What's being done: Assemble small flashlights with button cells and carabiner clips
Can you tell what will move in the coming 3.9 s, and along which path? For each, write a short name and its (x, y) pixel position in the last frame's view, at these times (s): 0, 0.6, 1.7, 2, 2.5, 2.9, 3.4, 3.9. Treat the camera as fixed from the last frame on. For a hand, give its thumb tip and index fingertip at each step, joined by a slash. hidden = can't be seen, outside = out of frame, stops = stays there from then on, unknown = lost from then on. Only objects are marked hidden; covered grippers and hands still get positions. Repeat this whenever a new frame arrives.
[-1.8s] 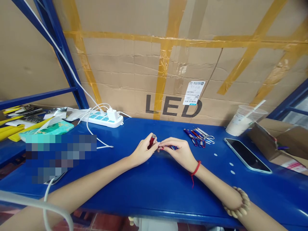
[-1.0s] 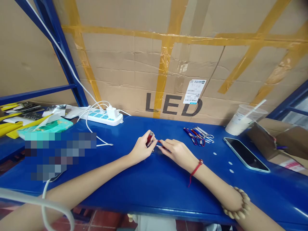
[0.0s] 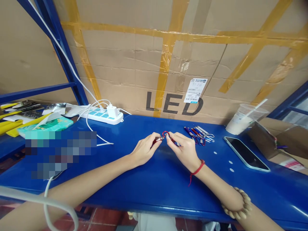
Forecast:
red mini flashlight: (156, 140) (155, 138) (157, 138) (179, 128) (186, 130) stops
red carabiner clip with end cap: (166, 135) (165, 136) (166, 140) (188, 132) (191, 135) (193, 140) hidden hidden
purple carabiner clip with end cap: hidden hidden hidden (175, 146) (175, 146) (175, 146) (173, 144) (168, 145)
left hand: (160, 141)/(161, 141) (159, 138)/(158, 138) (160, 141)/(160, 136) (155, 139)/(157, 134) (154, 140)/(157, 136) (152, 139)/(153, 134) (154, 144)/(159, 139) (153, 140)/(159, 134)
right hand: (168, 137)/(164, 138) (166, 138)/(162, 139) (166, 136)/(160, 134) (183, 129)/(180, 127) (188, 133)/(189, 135) (187, 124)/(185, 127) (176, 147)/(175, 143) (173, 145)/(173, 145)

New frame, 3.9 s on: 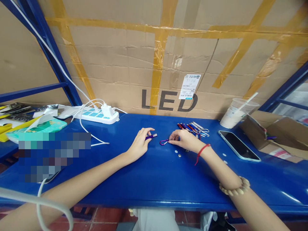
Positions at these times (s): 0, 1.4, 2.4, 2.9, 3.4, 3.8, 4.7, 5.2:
silver button cell: (150, 148) (150, 148) (161, 133) (158, 135) hidden hidden hidden hidden
left hand: (149, 138)/(155, 131) (154, 136)/(153, 134) (156, 138)/(157, 136) (156, 139)/(157, 136) (155, 140)/(159, 138) (156, 140)/(159, 139) (156, 138)/(154, 136) (159, 141)/(157, 138)
right hand: (169, 141)/(170, 141) (159, 144)/(158, 141) (163, 135)/(161, 135) (161, 137)/(158, 137) (159, 140)/(157, 140) (160, 139)/(157, 141) (173, 142)/(173, 142) (166, 138)/(167, 139)

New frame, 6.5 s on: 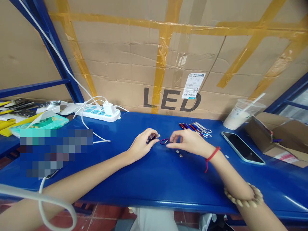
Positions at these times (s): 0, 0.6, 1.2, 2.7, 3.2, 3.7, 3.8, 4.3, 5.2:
silver button cell: (181, 155) (175, 149) (170, 144) (161, 134) hidden hidden hidden hidden hidden
silver button cell: hidden hidden hidden hidden hidden hidden (189, 150) (171, 141) (167, 138)
left hand: (158, 139)/(158, 137) (159, 139)/(158, 137) (159, 139)/(158, 137) (158, 138)/(161, 136) (157, 137)/(160, 136) (158, 137)/(160, 135) (158, 137)/(160, 135) (158, 136)/(159, 135) (153, 132)/(153, 138)
right hand: (167, 147)/(171, 143) (172, 148)/(176, 146) (171, 143)/(172, 144) (164, 135)/(161, 135) (163, 138)/(160, 138) (188, 151)/(190, 149) (189, 151)/(190, 151) (172, 141)/(170, 142) (169, 138)/(168, 139)

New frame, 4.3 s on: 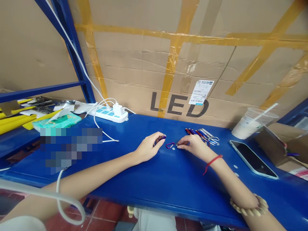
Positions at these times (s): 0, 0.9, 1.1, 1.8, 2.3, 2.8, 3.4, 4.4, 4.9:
purple mini flashlight: (160, 139) (156, 136) (156, 135) (157, 135) (156, 133) (156, 133) (156, 134) (160, 139) (163, 144)
silver button cell: (177, 145) (173, 142) (177, 140) (169, 135) (169, 135) (169, 135) (168, 136) (166, 138) hidden
left hand: (164, 140)/(166, 139) (160, 135)/(160, 141) (160, 135)/(161, 137) (162, 134)/(163, 134) (161, 133)/(162, 134) (161, 133)/(161, 135) (162, 134)/(160, 136) (162, 139)/(165, 139) (162, 144)/(166, 143)
right hand: (178, 146)/(176, 146) (175, 143)/(174, 144) (177, 139)/(177, 140) (174, 139)/(169, 137) (173, 139)/(168, 137) (174, 140)/(167, 137) (173, 140)/(167, 138) (169, 139)/(166, 139) (166, 144)/(165, 145)

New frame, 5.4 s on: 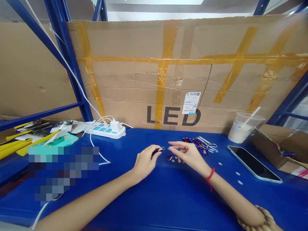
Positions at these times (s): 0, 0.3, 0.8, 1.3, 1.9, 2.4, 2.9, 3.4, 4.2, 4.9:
purple mini flashlight: (157, 151) (153, 146) (154, 147) (151, 148) (153, 153) (153, 152) (155, 158) (154, 157) (154, 157) (152, 155)
purple carabiner clip with end cap: (169, 157) (169, 157) (166, 157) (165, 155) (166, 156) (168, 155) (167, 157) (166, 161) (163, 159) (164, 154)
left hand: (159, 150)/(162, 150) (155, 146)/(156, 147) (156, 147)/(158, 148) (155, 147)/(154, 147) (164, 154)/(157, 155) (162, 149)/(157, 154) (165, 155)/(164, 161) (165, 154)/(164, 161) (165, 154)/(161, 160) (162, 150)/(155, 159)
right hand: (170, 149)/(167, 145) (169, 159)/(167, 156) (167, 158)/(165, 158) (165, 154)/(166, 154) (165, 152)/(170, 151) (166, 151)/(164, 149) (165, 152)/(162, 149) (164, 156)/(163, 154) (163, 155)/(159, 153) (162, 158)/(159, 151)

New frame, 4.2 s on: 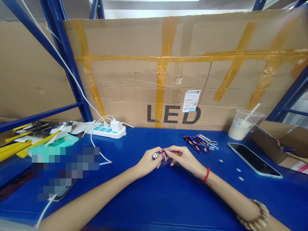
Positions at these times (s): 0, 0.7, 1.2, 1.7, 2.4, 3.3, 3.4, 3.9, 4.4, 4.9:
purple mini flashlight: (155, 155) (154, 153) (152, 154) (154, 156) (159, 156) (158, 154) (158, 154) (159, 160) (169, 148) (181, 141)
purple carabiner clip with end cap: (164, 157) (165, 152) (164, 153) (165, 155) (163, 152) (165, 151) (165, 151) (171, 157) (179, 151) (186, 149)
left hand: (166, 152)/(163, 159) (163, 148)/(156, 158) (163, 150)/(154, 160) (163, 152)/(154, 160) (166, 156)/(165, 163) (165, 153)/(165, 163) (165, 153)/(165, 162) (161, 161)/(164, 151) (161, 154)/(159, 146) (160, 154)/(159, 145)
right hand: (165, 153)/(160, 152) (164, 156)/(160, 150) (164, 159)/(159, 156) (165, 156)/(166, 162) (166, 154)/(161, 154) (166, 154)/(162, 157) (166, 154)/(162, 157) (163, 158)/(158, 149) (174, 152)/(174, 149) (185, 137)/(185, 143)

